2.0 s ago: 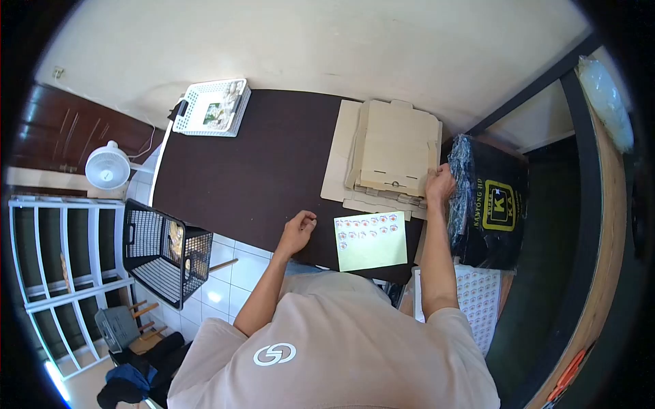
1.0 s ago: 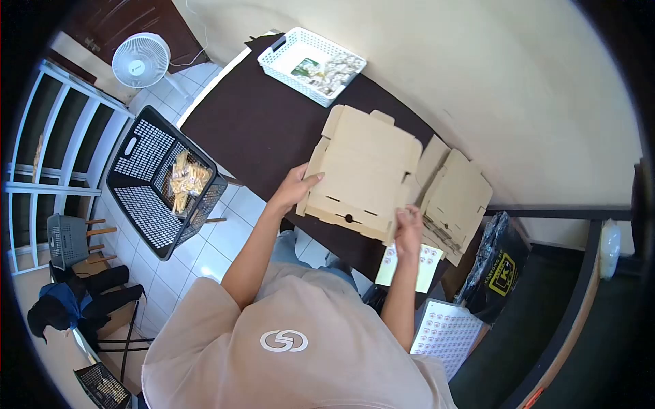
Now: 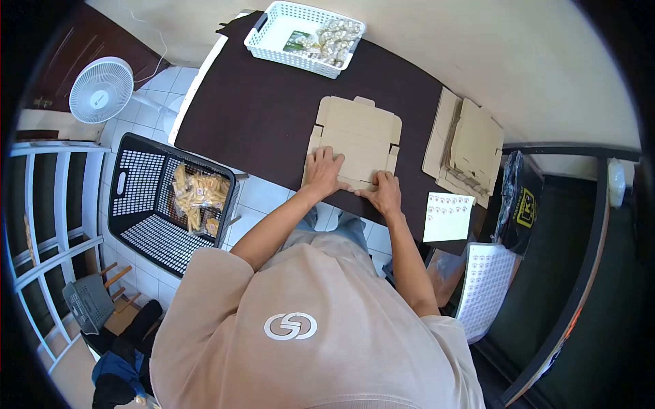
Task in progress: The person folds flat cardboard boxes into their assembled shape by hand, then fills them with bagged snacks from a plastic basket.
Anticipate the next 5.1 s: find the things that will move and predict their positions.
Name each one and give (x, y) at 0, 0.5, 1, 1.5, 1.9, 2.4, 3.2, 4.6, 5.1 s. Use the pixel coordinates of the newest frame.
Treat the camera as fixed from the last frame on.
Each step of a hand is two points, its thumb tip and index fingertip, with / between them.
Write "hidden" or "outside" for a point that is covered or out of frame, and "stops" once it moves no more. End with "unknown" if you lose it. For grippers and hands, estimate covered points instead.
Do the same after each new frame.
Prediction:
left hand: (349, 187)/(341, 162) (328, 185)/(322, 157) (319, 189)/(320, 168) (330, 172)/(322, 156) (341, 180)/(328, 151) (323, 173)/(322, 150) (310, 172)/(304, 159) (323, 198)/(324, 172) (327, 182)/(313, 152)
right hand: (359, 192)/(376, 185) (371, 195)/(385, 185) (372, 197)/(381, 187) (373, 179)/(386, 169) (364, 178)/(393, 165) (376, 186)/(391, 168) (388, 184)/(401, 184) (379, 152)/(383, 152) (378, 193)/(385, 190)

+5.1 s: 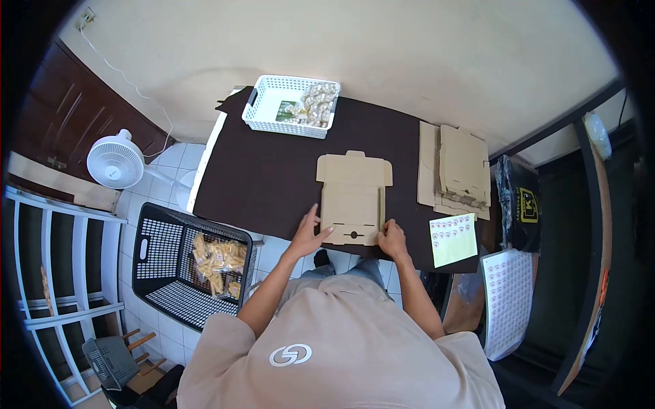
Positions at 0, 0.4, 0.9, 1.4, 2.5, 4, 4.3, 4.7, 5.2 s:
brown cardboard box: (353, 199) (364, 194) (361, 193) (356, 198) (355, 197) (352, 197) (354, 197) (358, 213) (349, 217)
left hand: (332, 229)/(316, 206) (347, 208)/(333, 189) (338, 218)/(330, 200) (324, 234)/(320, 234) (319, 218)/(309, 212) (327, 193)/(319, 188) (328, 185)/(328, 185) (336, 220)/(335, 198) (334, 248)/(334, 213)
right hand: (381, 232)/(387, 228) (370, 231)/(386, 224) (372, 230)/(386, 222) (391, 232)/(398, 229) (391, 218)/(402, 222) (377, 199)/(391, 187) (382, 183)/(390, 183) (412, 181)/(394, 186) (344, 209)/(364, 194)

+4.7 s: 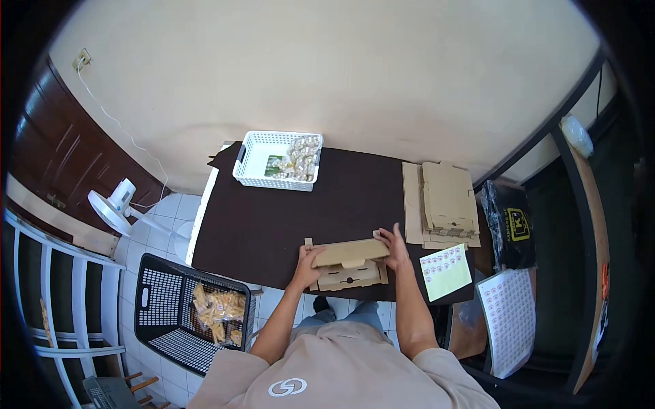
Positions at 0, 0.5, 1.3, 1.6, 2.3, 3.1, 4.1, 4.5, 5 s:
brown cardboard box: (348, 260) (340, 264) (344, 262) (346, 260) (351, 238) (347, 260) (341, 259) (341, 255) (343, 261)
left hand: (328, 268)/(326, 248) (328, 294)/(326, 262) (334, 255)/(324, 240) (336, 245)/(330, 227) unknown
right hand: (397, 224)/(381, 230) (335, 257)/(353, 240) (344, 245)/(353, 240) (341, 236)/(347, 221) (339, 230)/(346, 215) (368, 245)/(382, 239) (371, 247)/(366, 248) (372, 242)/(385, 238) (344, 240)/(343, 235)

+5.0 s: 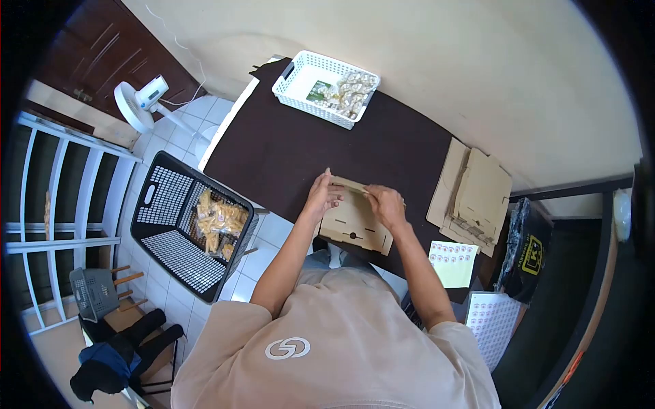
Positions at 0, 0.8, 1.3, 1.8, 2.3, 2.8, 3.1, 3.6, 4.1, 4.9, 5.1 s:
brown cardboard box: (357, 214) (363, 203) (367, 197) (367, 205) (365, 204) (365, 201) (371, 199) (364, 212) (330, 151) (328, 145) (328, 145)
left hand: (331, 173)/(329, 176) (320, 220)/(322, 216) (345, 199)/(345, 203) (358, 223)/(344, 225) (356, 226)/(340, 229) (356, 227)/(347, 224) (367, 238)/(360, 233) (340, 243)/(336, 239) (304, 170)/(302, 162) (276, 140)/(272, 131) (279, 121)/(277, 114)
right hand: (367, 194)/(367, 187) (393, 247)/(392, 234) (396, 246)/(393, 238) (392, 236)/(388, 233) (390, 243)/(390, 235) (392, 231)/(397, 222) (395, 235)/(396, 230) (400, 194)/(405, 198) (371, 133)/(373, 130) (330, 92)/(332, 89) (327, 89)/(332, 89)

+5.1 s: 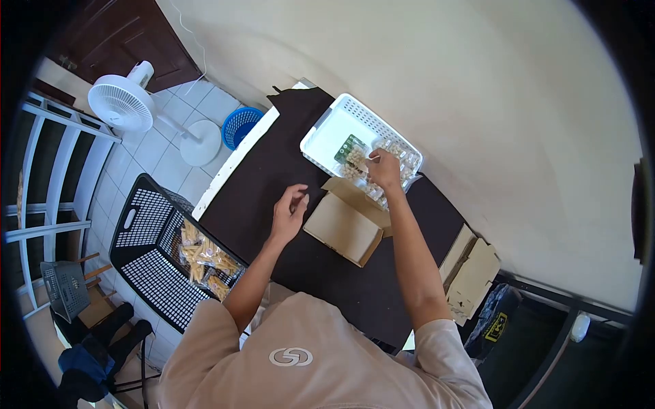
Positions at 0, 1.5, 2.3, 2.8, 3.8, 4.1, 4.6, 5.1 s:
small clear bag of round snacks: (357, 160) (336, 267) (354, 252) stops
small clear bag of round snacks: hidden (358, 179) (358, 179) (355, 174) (400, 248) (393, 262) (360, 279) (347, 270)
left hand: (307, 198)/(305, 187) (335, 249)/(335, 254) (342, 231)/(340, 228) (346, 176)/(357, 162) (381, 236)/(392, 233) (381, 245)/(384, 238) (365, 261)/(365, 261) (345, 268)/(347, 264)
right hand: (365, 159)/(369, 157) (343, 270)/(334, 268) (358, 260)/(359, 258) (364, 254)/(368, 250) (415, 242)/(407, 235) (400, 248)/(401, 243) (373, 268)/(369, 267) (354, 274)/(348, 273)

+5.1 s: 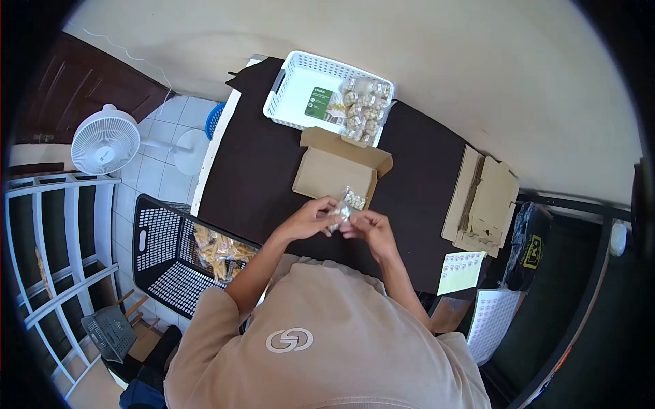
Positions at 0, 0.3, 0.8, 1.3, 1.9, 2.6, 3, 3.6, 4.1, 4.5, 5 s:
small clear bag of round snacks: (338, 216) (334, 190) (333, 194) (324, 193) stops
small clear bag of round snacks: hidden hidden hidden (386, 103) (367, 195) (331, 241) (329, 231) (309, 183) stops
small clear bag of round snacks: hidden hidden hidden hidden hidden hidden hidden (368, 128) (370, 127) (382, 123) (373, 148)
left hand: (339, 215)/(342, 211) (328, 189)/(328, 183) (322, 199)/(333, 188) (328, 182)/(330, 165) (365, 191)/(362, 188) (339, 224)/(337, 226) (337, 214)/(337, 216) (309, 179)/(303, 180) (305, 183)/(301, 176) stops
right hand: (351, 220)/(345, 220) (361, 205)/(363, 194) (367, 173)/(367, 174) (395, 102)/(396, 106) (375, 197)/(381, 192) (341, 234)/(343, 227) (340, 224)/(347, 212) (358, 184)/(359, 179) (377, 129)/(388, 133) (391, 126)/(393, 130) (390, 144)/(392, 143)

